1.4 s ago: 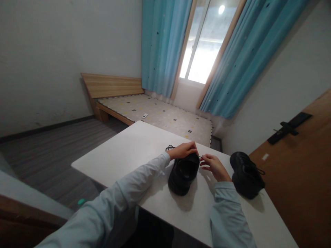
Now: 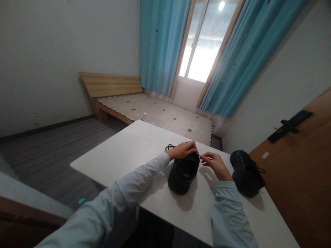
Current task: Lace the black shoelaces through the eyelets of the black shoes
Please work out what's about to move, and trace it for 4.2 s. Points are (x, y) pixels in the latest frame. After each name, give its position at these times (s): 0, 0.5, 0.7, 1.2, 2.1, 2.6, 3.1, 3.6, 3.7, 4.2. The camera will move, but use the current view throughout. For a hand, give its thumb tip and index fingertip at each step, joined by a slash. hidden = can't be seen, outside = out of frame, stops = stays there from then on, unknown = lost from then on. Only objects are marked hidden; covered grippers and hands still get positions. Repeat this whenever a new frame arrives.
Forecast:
black shoelace: (200, 156) (201, 156) (202, 155) (207, 152) (198, 148) (196, 147) (196, 146) (196, 146) (196, 145) (194, 143)
left hand: (198, 151)/(196, 151) (198, 152)/(197, 152) (197, 152)/(197, 152) (197, 151)/(197, 151) (197, 148)/(196, 148) (198, 149)/(196, 150) (198, 151)/(197, 150) (198, 150)/(195, 149) (197, 148)/(194, 148) (196, 144)/(193, 143)
right hand: (199, 156)/(202, 159) (202, 156)/(204, 160) (204, 156)/(206, 160) (218, 147)/(219, 151) (200, 146)/(200, 150) (198, 147)/(198, 151) (197, 146)/(197, 151) (201, 147)/(201, 143) (195, 152)/(198, 143) (188, 157)/(192, 144)

